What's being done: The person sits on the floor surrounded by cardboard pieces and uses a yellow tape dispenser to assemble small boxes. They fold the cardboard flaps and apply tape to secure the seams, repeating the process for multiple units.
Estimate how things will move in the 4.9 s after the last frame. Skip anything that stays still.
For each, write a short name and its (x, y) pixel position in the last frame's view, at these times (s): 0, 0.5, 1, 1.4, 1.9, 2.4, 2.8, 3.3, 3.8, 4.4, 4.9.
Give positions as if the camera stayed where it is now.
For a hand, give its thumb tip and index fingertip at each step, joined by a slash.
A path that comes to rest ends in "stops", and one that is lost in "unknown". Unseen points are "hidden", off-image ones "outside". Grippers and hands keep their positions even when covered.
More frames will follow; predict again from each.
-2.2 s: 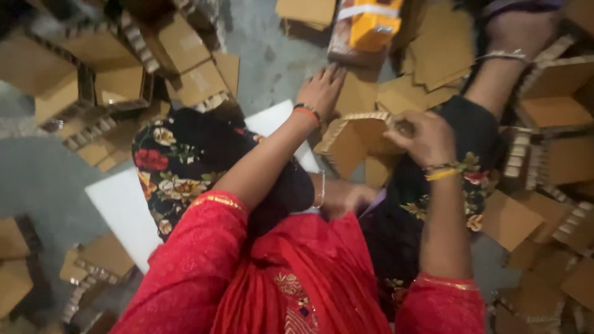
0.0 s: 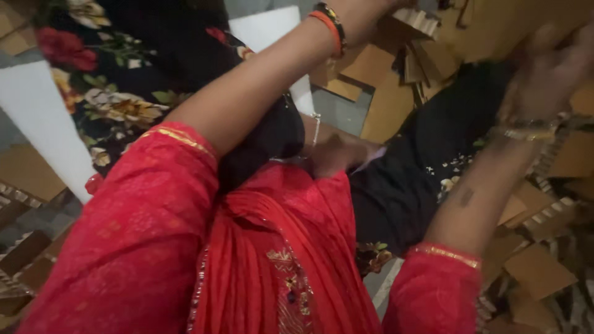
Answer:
honeycomb cardboard corner piece: (397, 42) (359, 75) (391, 50) (357, 70) (373, 60) (347, 36) (351, 31) (349, 34) (349, 40) (378, 29) outside
thin cardboard sheet: hidden (380, 46) (387, 57) (346, 94) (353, 93) hidden hidden hidden hidden hidden hidden
left hand: (396, 32)/(409, 3) (380, 24)/(398, 6) (375, 60)/(395, 25) (353, 53)/(375, 21) (369, 68)/(381, 22) (324, 19)/outside (327, 13)/outside (326, 13)/outside (331, 14)/(353, 1) (352, 20)/(379, 0) (326, 27)/outside
right hand: (515, 40)/(564, 26) (369, 68)/(406, 45) (370, 64)/(389, 55) (360, 72)/(367, 51) (363, 71)/(368, 45) outside outside (353, 38)/(375, 32) outside (408, 28)/(397, 24) (417, 19)/outside

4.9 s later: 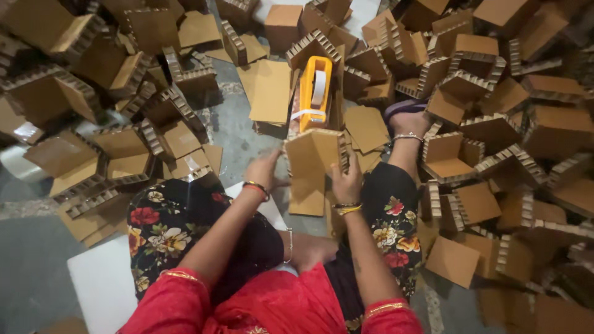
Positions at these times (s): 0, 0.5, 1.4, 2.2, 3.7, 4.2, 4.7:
honeycomb cardboard corner piece: (314, 160) (308, 175) (308, 176) (319, 179) stops
left hand: (288, 182)/(276, 158) (295, 166)/(304, 156) (295, 166)/(302, 155) (305, 178)/(319, 173) (298, 171)/(304, 153) (298, 171)/(304, 154) (309, 172)/(308, 158)
right hand: (333, 165)/(341, 150) (326, 150)/(326, 140) (314, 181)/(324, 178) (331, 171)/(336, 170) (319, 178)/(320, 184) (322, 178)/(332, 166) (327, 154)/(328, 154)

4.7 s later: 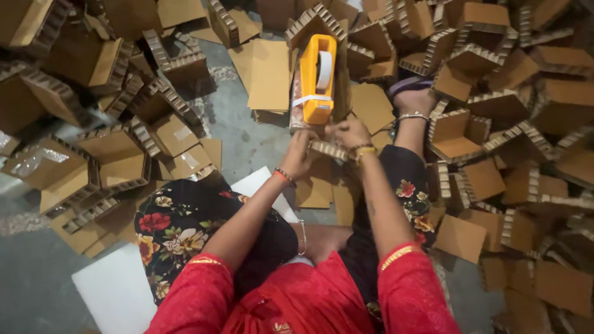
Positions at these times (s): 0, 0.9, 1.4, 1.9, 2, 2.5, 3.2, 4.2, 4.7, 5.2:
honeycomb cardboard corner piece: (522, 148) (511, 124) (380, 142) (308, 180) (308, 182) (308, 178) (307, 165) (309, 169) (310, 179) (314, 167)
thin cardboard sheet: hidden hidden hidden hidden hidden hidden (357, 96) (367, 137) (305, 196) (307, 186)
left hand: (316, 153)/(315, 139) (123, 107)/(137, 86) (285, 137)/(285, 134) (296, 157)/(299, 135) (298, 158)/(298, 134) (304, 171)/(305, 155) (289, 155)/(298, 146) (296, 161)/(308, 146) (297, 170)/(309, 160) (307, 170)/(307, 153)
right hand: (331, 132)/(331, 132) (483, 119)/(530, 121) (404, 142)/(408, 136) (319, 176)/(315, 166) (319, 177)/(315, 167) (316, 166)/(316, 161) (369, 111)/(385, 93) (369, 147)/(369, 137) (313, 185)/(329, 164) (315, 175)/(316, 163)

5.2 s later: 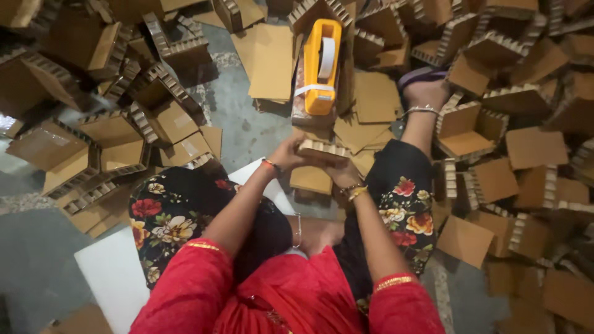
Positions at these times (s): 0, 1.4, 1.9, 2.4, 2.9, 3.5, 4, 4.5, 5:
honeycomb cardboard corner piece: (320, 160) (320, 149) (318, 146) (326, 151) (327, 133) (319, 146) stops
left hand: (313, 162)/(314, 145) (304, 140)/(312, 127) (299, 139)/(311, 128) (310, 151)/(321, 141) (308, 133)/(308, 118) (295, 144)/(281, 120) (301, 137)/(311, 131) stops
right hand: (322, 167)/(324, 155) (328, 155)/(329, 161) (320, 138)/(338, 123) (335, 137)/(334, 135) (354, 129)/(346, 127) (331, 149)/(334, 134) (336, 81)/(336, 81) (325, 152)/(323, 162) (322, 120)/(330, 114)

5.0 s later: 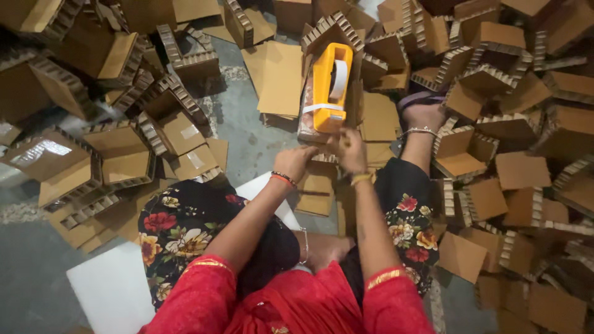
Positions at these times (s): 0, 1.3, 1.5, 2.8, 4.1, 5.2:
honeycomb cardboard corner piece: (320, 169) (352, 173) (335, 167) (320, 154) hidden (103, 95)
thin cardboard sheet: hidden hidden hidden hidden (386, 103) (346, 155)
left hand: (308, 156)/(316, 152) (315, 159)/(326, 141) (308, 153)/(313, 139) (308, 157)/(316, 144) (207, 50)/(176, 33) (318, 153)/(316, 138)
right hand: (328, 141)/(334, 135) (334, 165)/(336, 150) (327, 162)/(330, 150) (324, 151)/(331, 137) (353, 126)/(361, 104) (353, 152)/(356, 135)

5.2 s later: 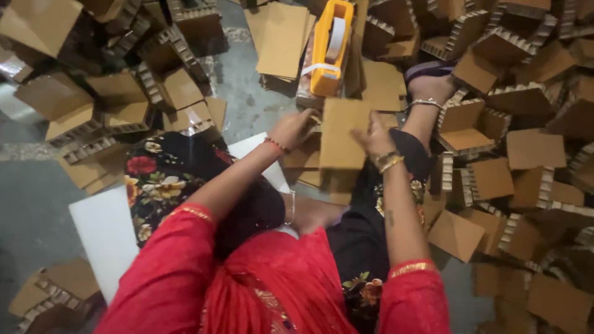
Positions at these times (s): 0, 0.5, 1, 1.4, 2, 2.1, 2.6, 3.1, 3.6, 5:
honeycomb cardboard corner piece: (306, 148) (313, 147) (312, 151) (330, 147) (324, 162) (329, 163) (312, 166) (315, 153) (316, 156) (312, 144)
thin cardboard sheet: (344, 135) (309, 160) (301, 166) (320, 165) (314, 177) (322, 179) (307, 181) (306, 169) (310, 173) hidden
left hand: (314, 130)/(313, 114) (317, 124)/(319, 132) (315, 155)/(320, 137) (314, 128)/(315, 121) (297, 137)/(293, 122) (299, 137)/(295, 117) (315, 142)/(311, 140) (304, 153)/(302, 121) (311, 160)/(318, 138) (305, 127)/(315, 123)
right hand: (352, 132)/(358, 115) (308, 158)/(326, 145) (307, 158)/(327, 143) (324, 155)/(333, 147) (323, 164)/(332, 150) (327, 164)/(338, 148) (311, 165)/(331, 142) (316, 150)/(321, 143) (315, 155)/(320, 139) (318, 146)/(319, 154)

